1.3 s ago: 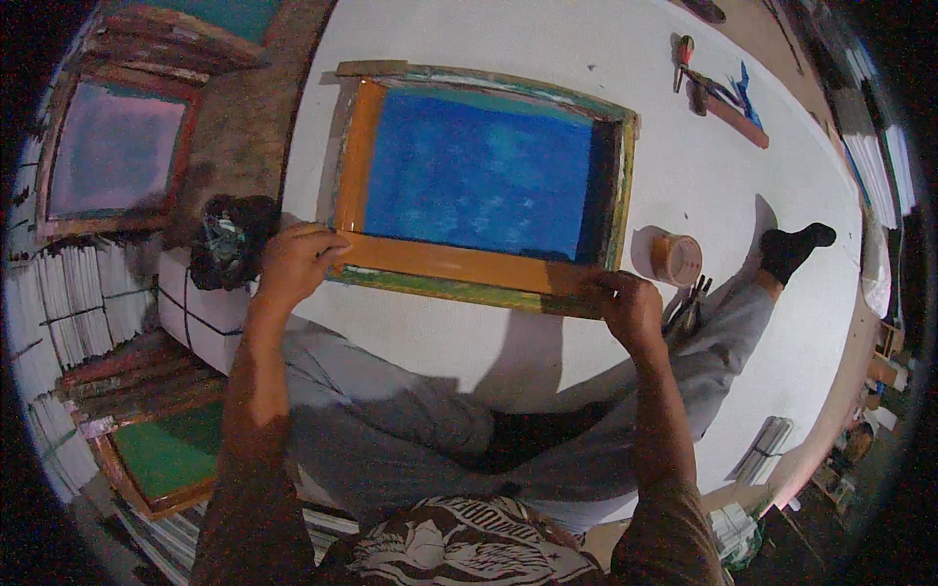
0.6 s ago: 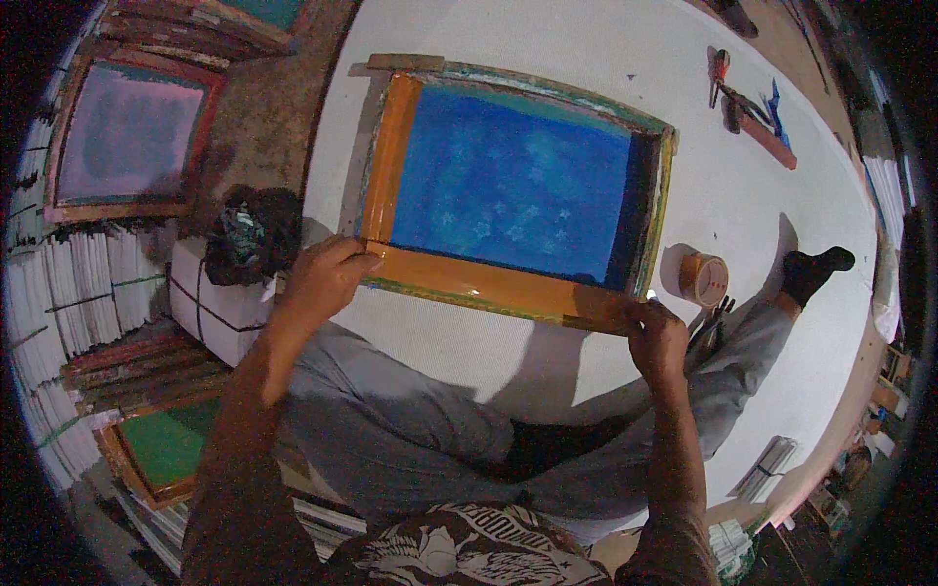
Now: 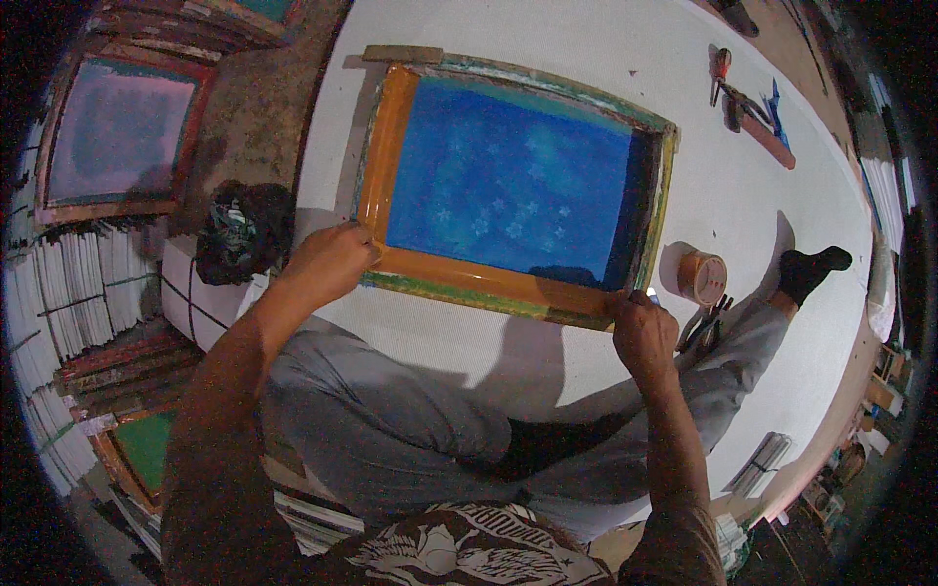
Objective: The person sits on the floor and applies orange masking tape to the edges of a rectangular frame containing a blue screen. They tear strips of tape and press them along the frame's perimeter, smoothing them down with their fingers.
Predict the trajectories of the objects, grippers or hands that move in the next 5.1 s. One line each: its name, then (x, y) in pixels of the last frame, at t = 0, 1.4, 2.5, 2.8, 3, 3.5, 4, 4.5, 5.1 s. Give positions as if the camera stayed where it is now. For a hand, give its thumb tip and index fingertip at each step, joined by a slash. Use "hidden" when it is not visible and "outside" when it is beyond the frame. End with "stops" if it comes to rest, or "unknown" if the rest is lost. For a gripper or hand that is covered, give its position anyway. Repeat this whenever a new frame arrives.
left hand: (361, 263)/(368, 259) (358, 261)/(361, 259) (368, 258)/(371, 256) (370, 255)/(371, 251) (372, 252)/(371, 249) (378, 257)/(373, 243) (415, 298)/(417, 264) (414, 292)/(399, 273) (400, 285)/(399, 263)
right hand: (627, 306)/(618, 306) (626, 313)/(610, 309) (620, 313)/(610, 310) (614, 310)/(616, 307) (617, 311)/(617, 311) (623, 298)/(633, 288) (574, 319)/(575, 292) (560, 316)/(564, 291) (444, 303)/(440, 267)

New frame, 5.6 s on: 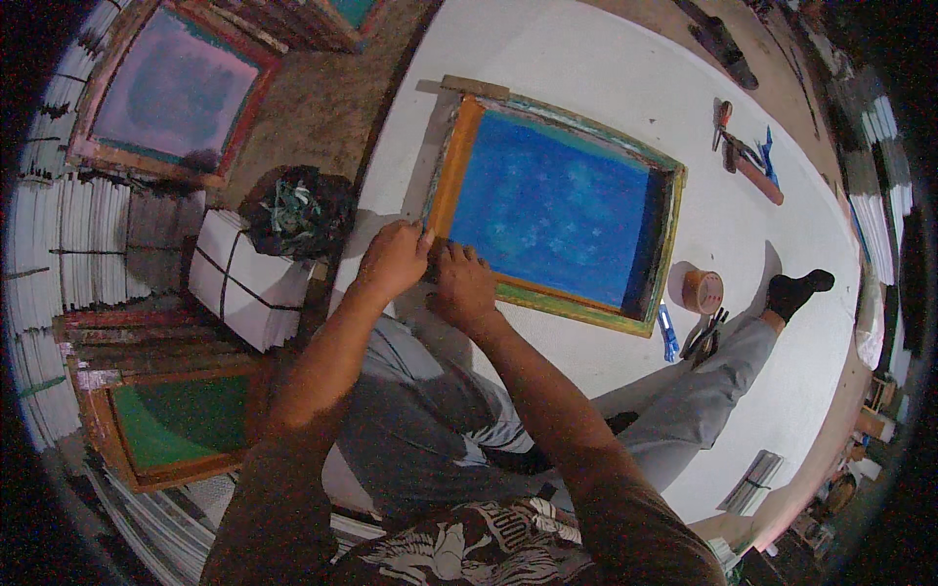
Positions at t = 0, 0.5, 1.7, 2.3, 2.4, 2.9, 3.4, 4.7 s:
left hand: (429, 235)/(416, 238) (428, 235)/(414, 238) (448, 291)/(442, 272) (484, 309)/(479, 281) (510, 310)/(508, 291) (510, 320)/(520, 302) (511, 325)/(500, 296) (423, 222)/(401, 194)
right hand: (438, 294)/(442, 255) (437, 287)/(433, 257) (600, 326)/(611, 311) (579, 322)/(586, 303) (547, 314)/(555, 297) (563, 334)/(575, 316) (601, 344)/(611, 321) (646, 293)/(659, 288)

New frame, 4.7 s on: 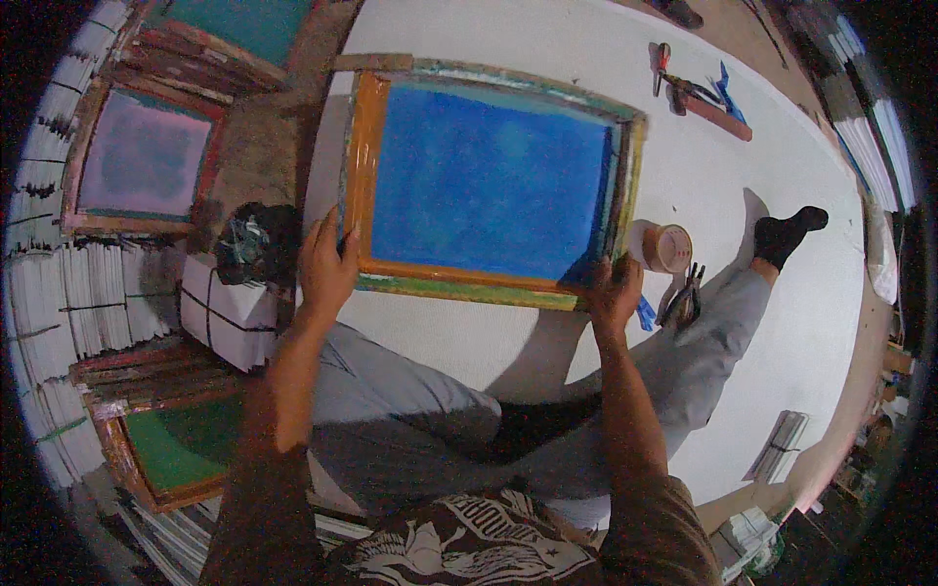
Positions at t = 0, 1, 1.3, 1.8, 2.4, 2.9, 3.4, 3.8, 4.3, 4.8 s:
wooden frame with blue screen: (491, 182) (483, 200) stops
roll of orange tape: (667, 248) (667, 248) (667, 248) (667, 248) (667, 248) (667, 248) (670, 245) (664, 235) (655, 255) (631, 363)
left hand: (355, 233)/(332, 212) (366, 240)/(345, 221) (384, 285)/(371, 248) (377, 294)/(378, 270) (392, 297)/(385, 268) (404, 290)/(395, 266) (407, 288)/(392, 250) (418, 293)/(410, 262) (470, 289)/(460, 260) (617, 353)/(631, 311)
right hand: (606, 262)/(620, 254) (601, 257)/(611, 250) (571, 301)/(579, 275) (575, 305)/(572, 290) (533, 308)/(539, 274) (533, 307)/(539, 274) (646, 250)/(663, 237) (646, 230)/(651, 222) (656, 249)/(662, 245) (634, 326)/(648, 323)

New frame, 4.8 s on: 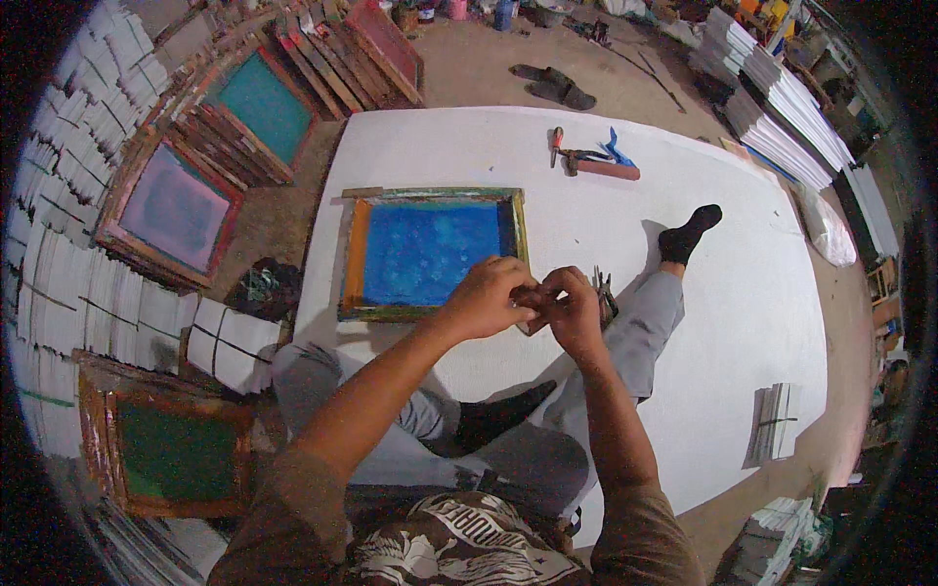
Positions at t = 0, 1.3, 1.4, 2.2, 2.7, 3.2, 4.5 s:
roll of orange tape: (532, 308) (487, 361) (489, 360) (497, 358) (495, 357) (492, 360) (540, 330)
strip of orange tape: hidden hidden hidden hidden (472, 351) (465, 356) (439, 324)
left hand: (529, 317)/(530, 286) (478, 363)/(465, 362) (479, 360)/(465, 360) (480, 348)/(470, 345) (475, 346)/(469, 349) (458, 350)/(449, 351) (362, 318)/(354, 321)
right hand: (539, 300)/(546, 292) (482, 377)/(494, 347) (483, 376)/(494, 347) (482, 368)/(496, 344) (484, 373)/(492, 342) (498, 370)/(487, 343) (536, 344)/(544, 315)

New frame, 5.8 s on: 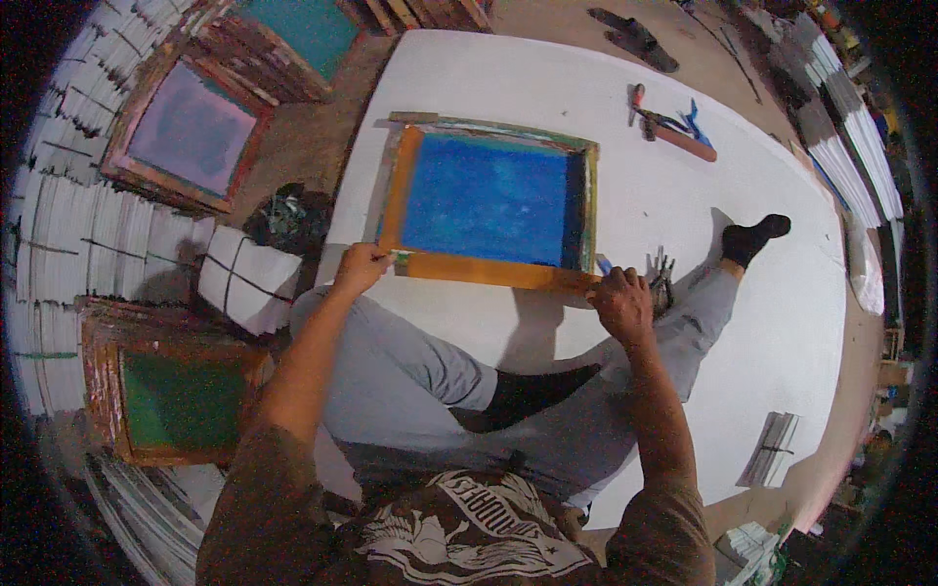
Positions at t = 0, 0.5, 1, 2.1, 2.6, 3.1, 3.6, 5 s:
left hand: (394, 260)/(383, 268) (423, 261)/(413, 273) (412, 253)/(406, 258) (402, 255)/(393, 260) (394, 250)/(386, 257) stops
right hand: (600, 299)/(603, 283) (597, 301)/(599, 290) (601, 309)/(604, 293) (598, 298)/(599, 282) (597, 304)/(604, 281) (595, 297)/(599, 277) (592, 294)/(591, 274) (637, 283)/(635, 278)

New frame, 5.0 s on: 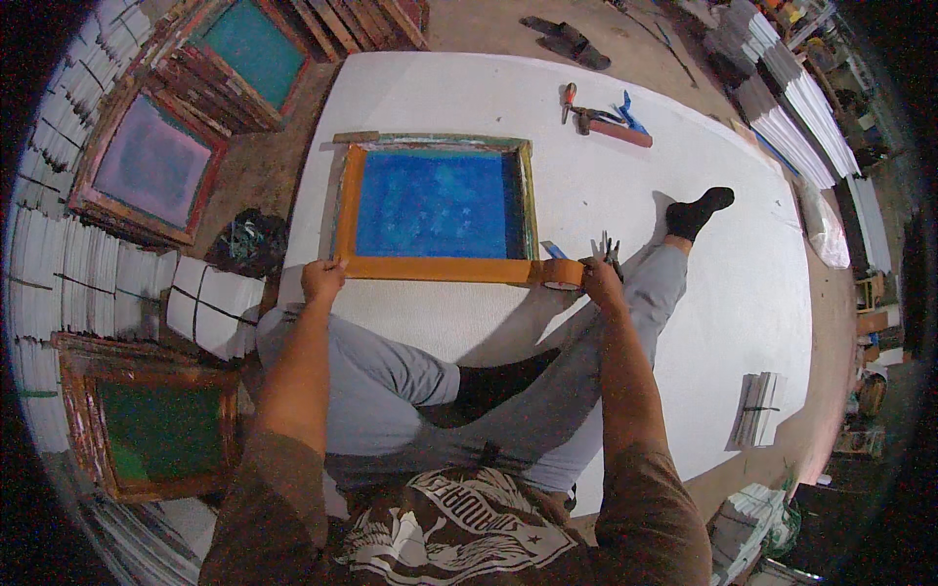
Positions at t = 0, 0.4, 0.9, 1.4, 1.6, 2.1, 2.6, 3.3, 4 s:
roll of orange tape: (563, 274) (563, 274) (563, 274) (563, 274) (563, 274) (563, 274) (563, 274) (573, 270) (565, 219)
blue utility knife: (554, 252) (584, 253) (543, 281) (537, 278) (529, 277) (534, 289) (562, 273) (601, 220) (578, 192)
strip of orange tape: (438, 270) (435, 270) (435, 269) (437, 270) (429, 269) (436, 270) (436, 269) (442, 240) (337, 142)
left hand: (346, 263)/(341, 270) (341, 263)/(337, 271) (342, 260)/(339, 271) (342, 262)/(337, 272) (339, 265)/(332, 272) (349, 263)/(343, 273) (343, 260)/(339, 270) (323, 219)/(324, 224) (340, 109)/(328, 116)
right hand: (585, 270)/(583, 266) (590, 271)/(595, 261) (542, 305)/(549, 277) (536, 303)/(543, 276) (532, 304)/(538, 277) (537, 321)/(542, 296) (563, 301)/(569, 294) (596, 241)/(591, 246) (568, 211)/(568, 214)

